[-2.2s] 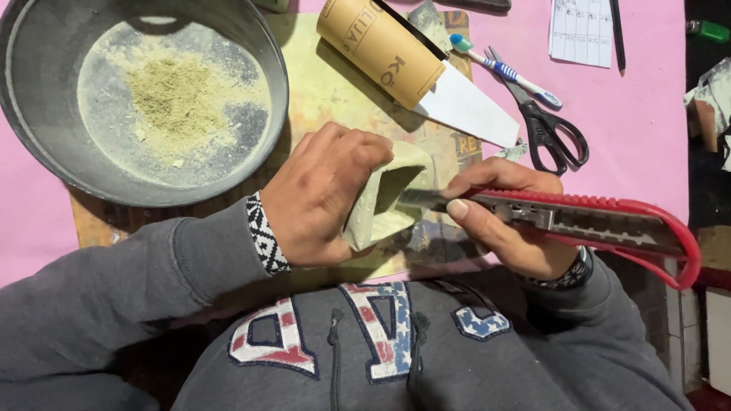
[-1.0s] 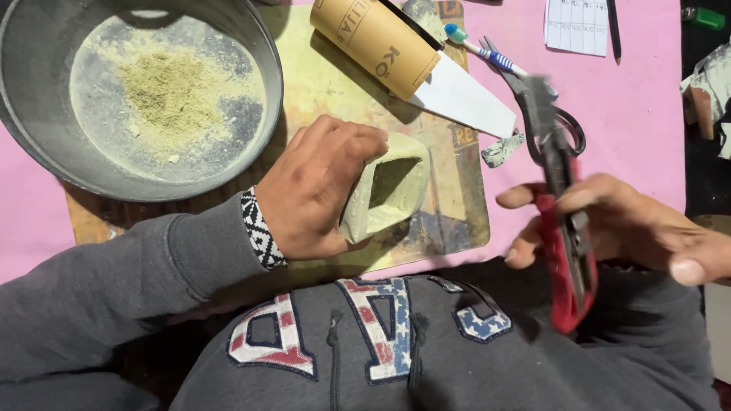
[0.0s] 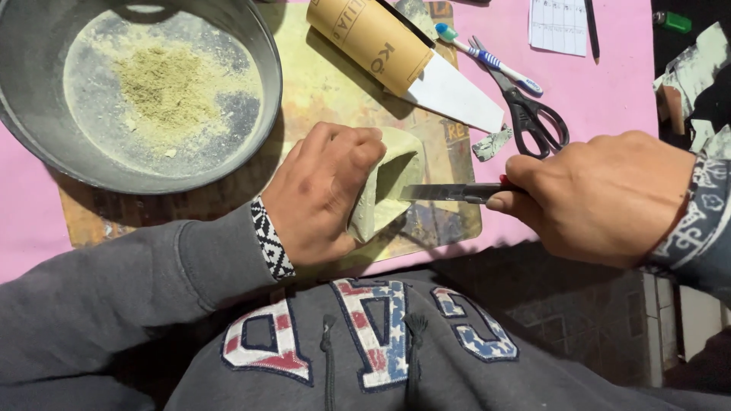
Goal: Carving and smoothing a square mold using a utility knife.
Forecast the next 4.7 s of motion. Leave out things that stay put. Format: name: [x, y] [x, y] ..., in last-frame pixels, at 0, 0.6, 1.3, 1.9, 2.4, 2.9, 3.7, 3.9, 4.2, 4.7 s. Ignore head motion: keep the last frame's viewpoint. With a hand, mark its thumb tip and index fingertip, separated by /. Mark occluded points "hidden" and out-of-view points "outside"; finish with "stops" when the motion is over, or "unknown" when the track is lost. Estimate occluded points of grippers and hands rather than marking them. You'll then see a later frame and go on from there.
red utility knife: [503, 194] [489, 208] [496, 211] [496, 201] [496, 196] [501, 204] [500, 206] [500, 210] [522, 213] [544, 235]
left hand: [379, 213]/[388, 134] [367, 219]/[388, 147] [379, 217]/[391, 142] [375, 218]/[391, 143] [372, 220]/[393, 141] [374, 219]/[392, 142] [375, 218]/[393, 145] [372, 220]/[391, 143] [371, 218]/[391, 142] [368, 225]/[392, 148]
right hand: [496, 207]/[531, 194] [488, 216]/[515, 219] [481, 220]/[516, 229] [476, 207]/[505, 226] [468, 196]/[495, 219] [462, 200]/[485, 221] [472, 205]/[480, 220] [484, 213]/[474, 214] [484, 211]/[485, 217] [457, 203]/[480, 213]

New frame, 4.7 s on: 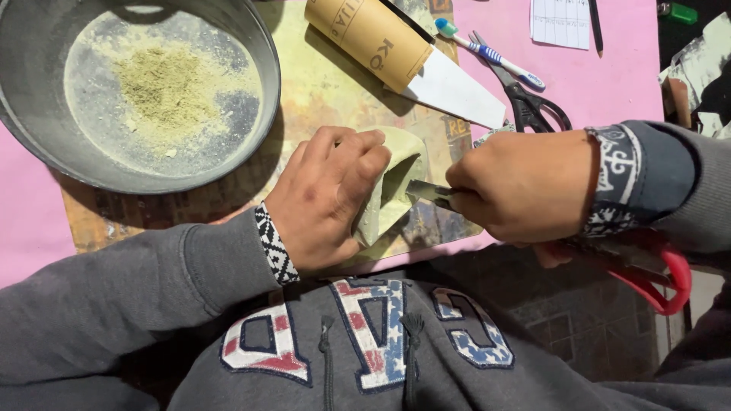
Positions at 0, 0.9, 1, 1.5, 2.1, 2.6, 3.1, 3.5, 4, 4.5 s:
red utility knife: [543, 234] [517, 235] [525, 237] [513, 237] [525, 246] [519, 244] [540, 247] [533, 236] [510, 235] [528, 244]
right hand: [454, 202]/[477, 212] [440, 208]/[468, 214] [447, 210]/[474, 221] [458, 214]/[477, 226] [456, 216]/[461, 212] [454, 216]/[456, 212] [478, 227]/[492, 228] [463, 214]/[482, 216] [445, 212]/[464, 216] [461, 221]/[468, 213]

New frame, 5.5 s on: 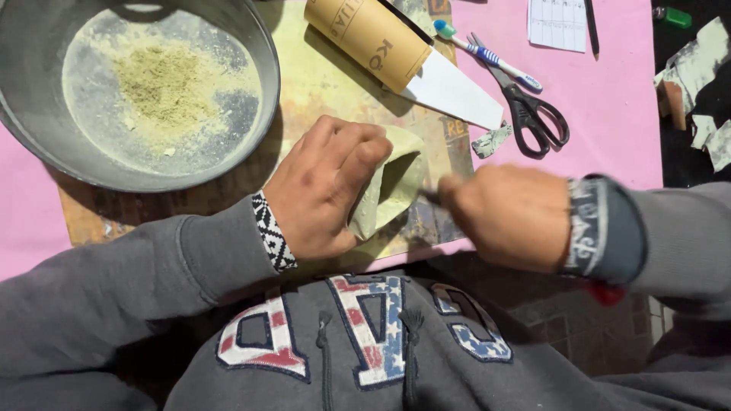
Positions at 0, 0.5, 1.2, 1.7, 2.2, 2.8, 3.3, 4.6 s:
red utility knife: [520, 237] [509, 241] [504, 228] [504, 226] [499, 224] [491, 216] [485, 222] [487, 224]
left hand: [365, 214]/[389, 145] [370, 212]/[390, 146] [371, 215]/[386, 142] [373, 216]/[390, 146] [380, 217]/[389, 143] [381, 220]/[390, 142] [383, 220]/[392, 144] [377, 216]/[392, 142]
right hand: [460, 209]/[454, 197] [460, 215]/[454, 203] [453, 202]/[447, 190] [452, 201]/[448, 188] [444, 197]/[442, 188] [439, 192]/[438, 185] [440, 199]/[440, 189] [437, 198]/[442, 194]

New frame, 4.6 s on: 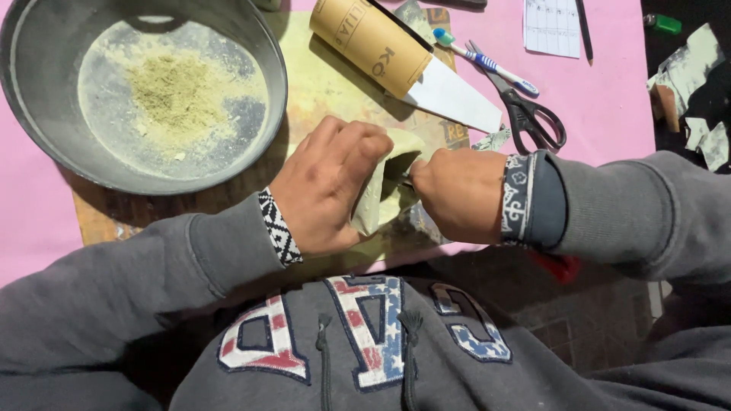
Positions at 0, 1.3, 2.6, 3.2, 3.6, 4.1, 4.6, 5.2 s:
pale green square mold: [386, 180] [389, 186] [391, 191] [392, 193] [393, 195] [392, 189] [393, 192] [374, 182]
red utility knife: [485, 223] [492, 226] [486, 231] [490, 229] [490, 243] [487, 231] [502, 237] [552, 228]
left hand: [376, 215]/[389, 141] [375, 217]/[392, 149] [370, 226]/[394, 160] [379, 223]/[395, 155] [386, 225]/[394, 154] [383, 223]/[389, 145] [382, 229]/[388, 149] [360, 227]/[369, 128]
right hand: [435, 197]/[440, 194] [442, 214]/[453, 217] [439, 217]/[443, 215] [439, 218]/[442, 213] [434, 220]/[439, 220] [443, 205]/[446, 202] [446, 212]/[454, 210] [477, 210]/[501, 198]

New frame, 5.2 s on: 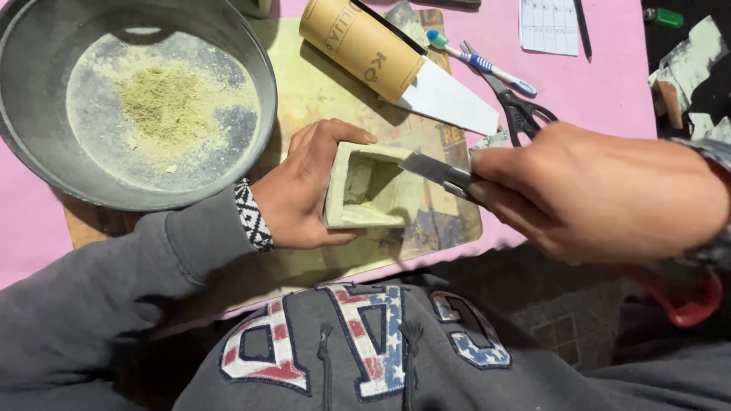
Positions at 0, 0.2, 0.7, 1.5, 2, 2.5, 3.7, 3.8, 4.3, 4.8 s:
pale green square mold: [370, 186] [360, 189] [344, 205] [330, 183] [317, 187] [352, 197] [319, 177] stops
red utility knife: [548, 228] [542, 235] [493, 236] [472, 236] [472, 238] [394, 204] [450, 177] [450, 179] [453, 188] [454, 190]
left hand: [358, 231]/[362, 133] [346, 237]/[347, 134] [317, 253]/[317, 158] [277, 195]/[351, 125] [268, 190]/[360, 136] [328, 241]/[383, 158] [313, 214]/[333, 124] [314, 187]/[333, 121] [313, 201]/[332, 125] [310, 202]/[332, 123]
right hand: [472, 213]/[497, 200] [483, 221]/[512, 213] [483, 203]/[473, 224] [468, 202]/[445, 215] [471, 198]/[447, 216] [411, 222]/[413, 206] [340, 167]/[356, 165] [339, 174]/[355, 174] [338, 185]/[357, 182] [338, 196]/[352, 195]

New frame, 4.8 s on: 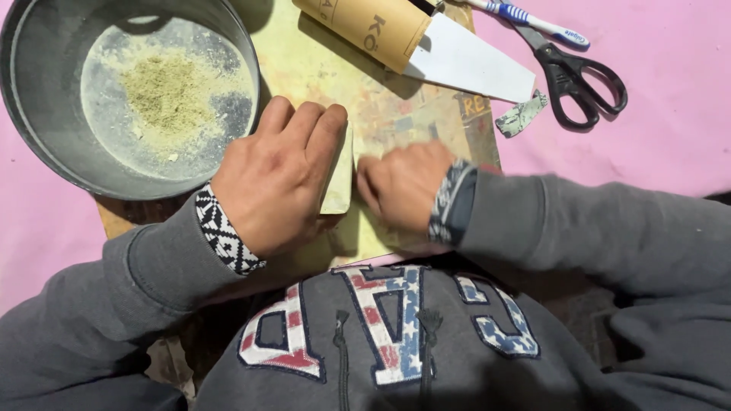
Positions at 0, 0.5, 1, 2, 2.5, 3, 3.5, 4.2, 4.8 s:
red utility knife: [489, 170] [486, 165] [487, 160] hidden hidden hidden hidden hidden [354, 190]
left hand: [325, 194]/[339, 109] [319, 188]/[340, 115] [322, 195]/[342, 117] [324, 198]/[341, 118] [322, 208]/[341, 120] [323, 206]/[341, 115] [328, 200]/[347, 118] [330, 220]/[344, 121] [318, 221]/[327, 128]
right hand: [360, 184]/[377, 182] [362, 181]/[380, 175] [366, 187]/[380, 184] [363, 179]/[381, 173] [361, 164]/[381, 158] [362, 184]/[384, 189] [364, 187]/[389, 191] [364, 192]/[385, 192] [356, 180]/[380, 179]

